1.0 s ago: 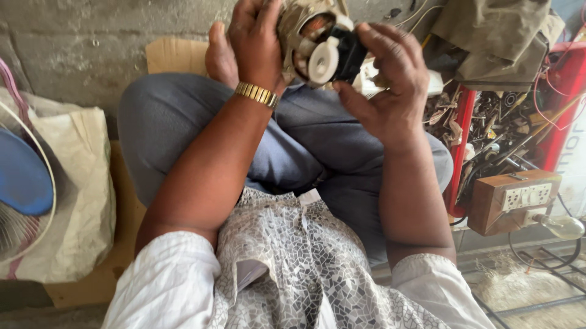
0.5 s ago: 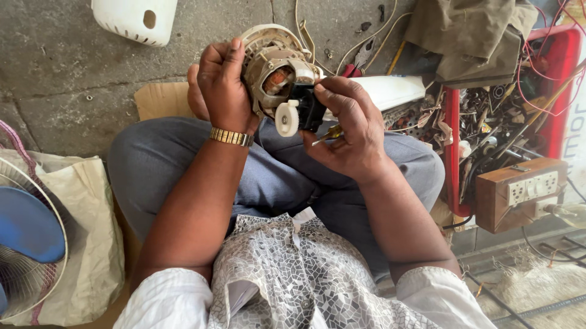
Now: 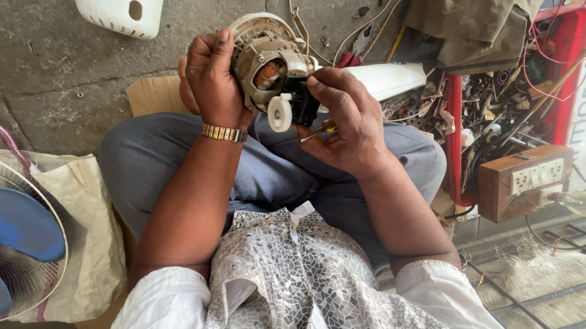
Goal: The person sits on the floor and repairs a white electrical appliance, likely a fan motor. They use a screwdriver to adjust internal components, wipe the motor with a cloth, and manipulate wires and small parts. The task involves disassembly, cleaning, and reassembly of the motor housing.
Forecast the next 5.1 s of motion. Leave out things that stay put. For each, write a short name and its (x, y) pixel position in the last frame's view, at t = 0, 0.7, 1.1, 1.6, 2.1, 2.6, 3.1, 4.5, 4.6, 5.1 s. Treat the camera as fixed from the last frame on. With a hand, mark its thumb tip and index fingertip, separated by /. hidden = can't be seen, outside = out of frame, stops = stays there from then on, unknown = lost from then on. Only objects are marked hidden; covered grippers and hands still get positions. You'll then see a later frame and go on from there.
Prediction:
black and white oscillation gearbox: (297, 102) (293, 103) (295, 94) (299, 87) (294, 87) (291, 91) stops
yellow-handled screwdriver: (326, 128) (321, 130) (327, 122) (326, 114) (327, 118) (325, 113) (321, 123) stops
right hand: (296, 125)/(312, 81) (292, 128)/(305, 82) (296, 116)/(309, 70) (299, 109)/(315, 63) (302, 110)/(310, 61) (284, 113)/(324, 68) (283, 116)/(309, 69) (294, 119)/(300, 71) (291, 118)/(299, 72) (287, 114)/(304, 73)

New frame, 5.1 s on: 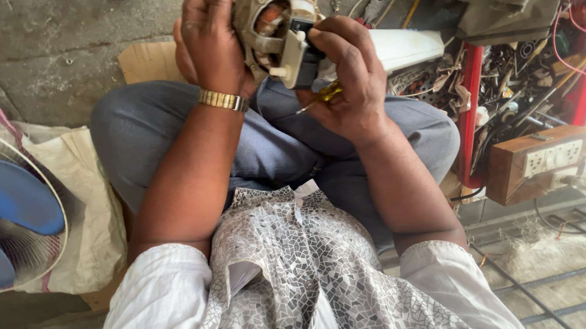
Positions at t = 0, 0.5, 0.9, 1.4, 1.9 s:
metal fan motor: (271, 24) (309, 19) (306, 21) (298, 28) (293, 16)
black and white oscillation gearbox: (299, 58) (363, 54) (320, 51) (310, 55) (309, 57)
yellow-handled screwdriver: (329, 92) (366, 93) (340, 89) (336, 88) (333, 92)
left hand: outside (248, 1)/(249, 5) (253, 3)/(259, 15) (243, 13)/(243, 17) outside
right hand: (294, 81)/(315, 32) (332, 82)/(391, 18) (305, 83)/(339, 30) (297, 77)/(322, 25) (298, 79)/(323, 32)

